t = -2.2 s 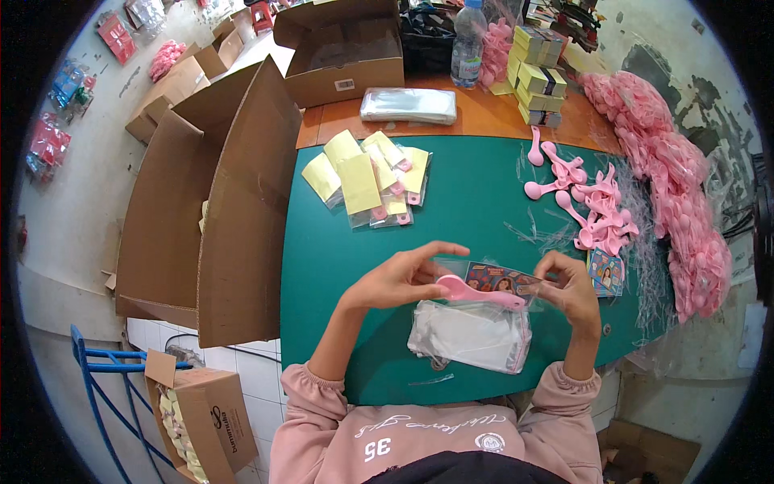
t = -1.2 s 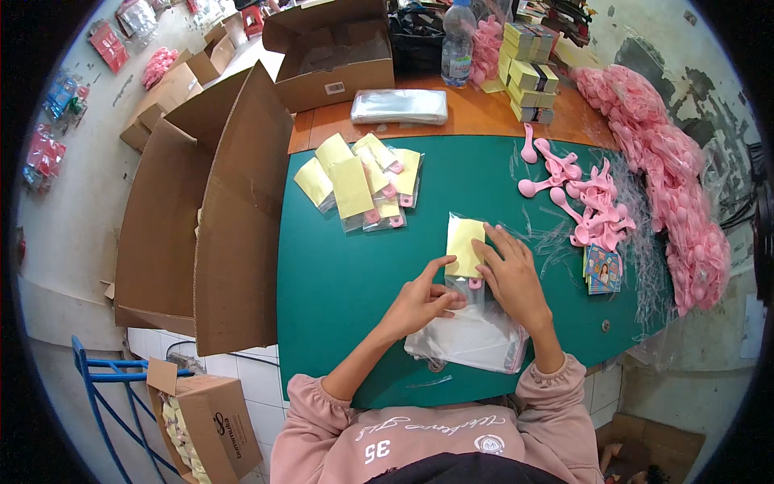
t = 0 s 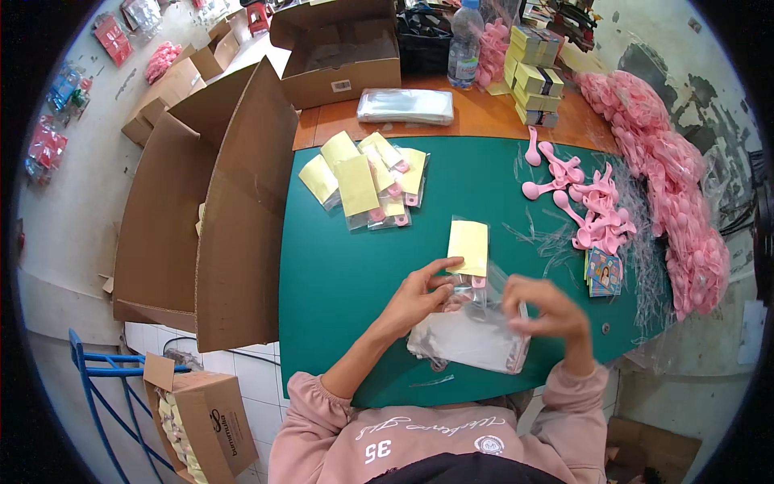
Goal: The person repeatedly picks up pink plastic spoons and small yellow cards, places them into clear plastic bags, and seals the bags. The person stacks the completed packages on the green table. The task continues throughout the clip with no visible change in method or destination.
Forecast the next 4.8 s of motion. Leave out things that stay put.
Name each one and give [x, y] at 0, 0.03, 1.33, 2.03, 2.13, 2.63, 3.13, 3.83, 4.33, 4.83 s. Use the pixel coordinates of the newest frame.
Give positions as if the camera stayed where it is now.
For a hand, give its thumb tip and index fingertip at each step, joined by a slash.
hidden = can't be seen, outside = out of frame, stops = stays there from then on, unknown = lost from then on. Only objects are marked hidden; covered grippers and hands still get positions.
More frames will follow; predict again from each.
clear bag packed with pink spoon and yellow card: [468, 257] [467, 256] [469, 254] [461, 249] [420, 218] [367, 173] stops
clear plastic bag: hidden hidden hidden [481, 279] [481, 279] [485, 284] [476, 270] [474, 289] [467, 297] [468, 300]
pink plastic spoon: [541, 189] [541, 189] [541, 189] [541, 189] [541, 189] [529, 187] [518, 243] [499, 271] [480, 285] [445, 308]
left hand: [453, 287]/[462, 262] [453, 288]/[463, 264] [455, 296]/[451, 289] [441, 281]/[442, 256] [408, 256]/[407, 223] [472, 283]/[473, 254] [475, 264]/[473, 258] [481, 283]/[484, 268] [481, 271]/[487, 280] [479, 255]/[488, 266]
right hand: [501, 330]/[507, 318] [519, 309]/[524, 300] [493, 284]/[493, 284] [505, 268]/[500, 252] [527, 232]/[523, 221] [538, 186]/[538, 176] [522, 250]/[527, 243] [525, 258]/[517, 250] [515, 265]/[516, 254] [613, 262]/[620, 253]

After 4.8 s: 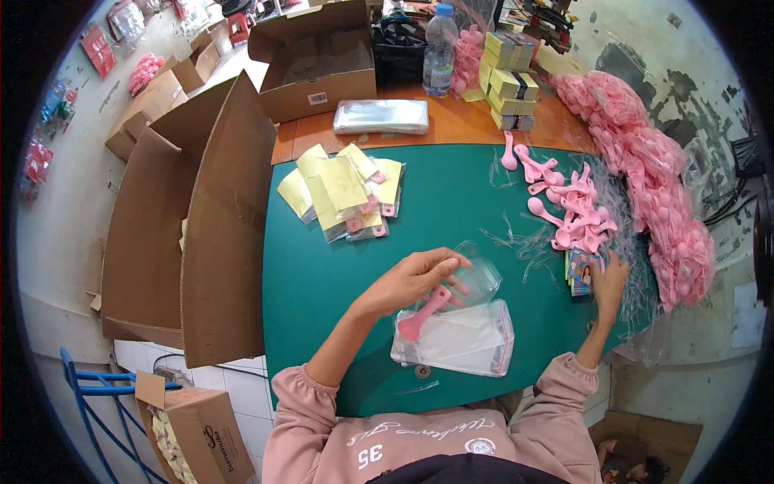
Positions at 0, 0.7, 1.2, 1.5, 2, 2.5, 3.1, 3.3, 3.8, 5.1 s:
clear plastic bag: [445, 305] [444, 311] [443, 321] [445, 324] [458, 298] [461, 280] [461, 298] [480, 275] [474, 259] [439, 233]
pink plastic spoon: [423, 315] [433, 321] [431, 331] [428, 334] [447, 310] [443, 294] [449, 310] [472, 286] [471, 270] hidden
yellow-backed picture card: [584, 271] [516, 265] [483, 305] [471, 316] [462, 290] [457, 273] [468, 291] [477, 268] [469, 251] [440, 218]
left hand: [454, 261]/[465, 272] [464, 277]/[471, 289] [474, 293]/[477, 292] [476, 298]/[479, 268] [447, 301]/[451, 281] [442, 282]/[438, 275] [449, 298]/[446, 286] [439, 284]/[446, 259] [437, 269]/[441, 251] [415, 258]/[411, 236]
right hand: [592, 259]/[599, 249] [532, 257]/[536, 248] [494, 299]/[496, 281] [486, 310]/[482, 297] [503, 288]/[502, 280] [525, 274]/[524, 264] [494, 294]/[490, 283] [499, 274]/[503, 270] [495, 251]/[501, 250] [434, 284]/[440, 271]

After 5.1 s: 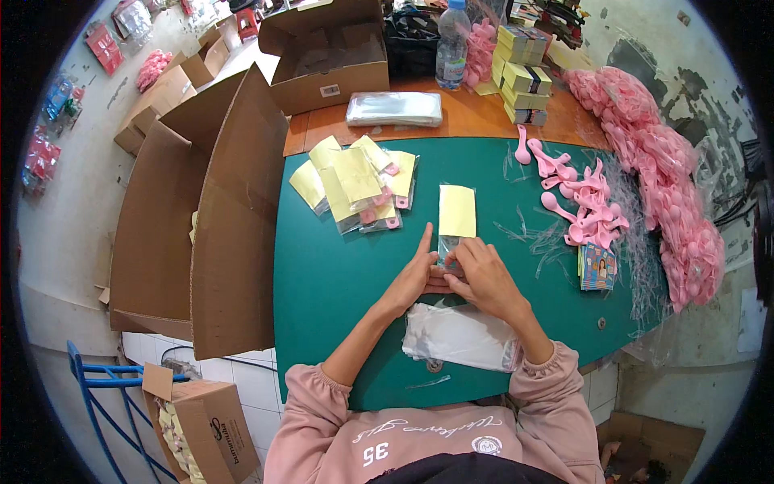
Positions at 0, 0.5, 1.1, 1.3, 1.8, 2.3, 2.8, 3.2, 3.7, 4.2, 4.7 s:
clear plastic bag: [456, 225] [456, 226] [456, 227] [457, 225] [459, 230] [462, 238] [455, 240] [452, 242] [451, 240] [372, 187] [377, 196]
pink plastic spoon: hidden hidden [462, 247] [461, 245] [468, 251] [473, 260] [471, 262] [468, 264] [466, 263] [428, 244] [388, 224]
yellow-backed picture card: [457, 211] [458, 213] [457, 216] [458, 214] [460, 220] [459, 231] [453, 234] [452, 236] [450, 234] [373, 181] [377, 191]
pink plastic spoon: [558, 208] [558, 208] [558, 208] [558, 208] [558, 208] [558, 208] [558, 208] [558, 208] [558, 208] [558, 207] [548, 193]
left hand: [430, 251]/[426, 228] [434, 250]/[427, 228] [440, 263]/[434, 225] [433, 260]/[441, 227] [444, 273]/[465, 271] [444, 272]/[446, 261] [449, 274]/[443, 267] [445, 267]/[431, 267] [442, 269]/[438, 256] [377, 228]/[368, 204] [464, 285]/[465, 275]
right hand: [449, 278]/[455, 264] [450, 280]/[456, 270] [453, 291]/[458, 284] [509, 255]/[511, 250] [477, 266]/[479, 252] [479, 274]/[485, 266] [478, 262]/[484, 260] [474, 262]/[486, 257] [475, 261]/[475, 245] [567, 218]/[564, 209] [566, 212]/[560, 189]

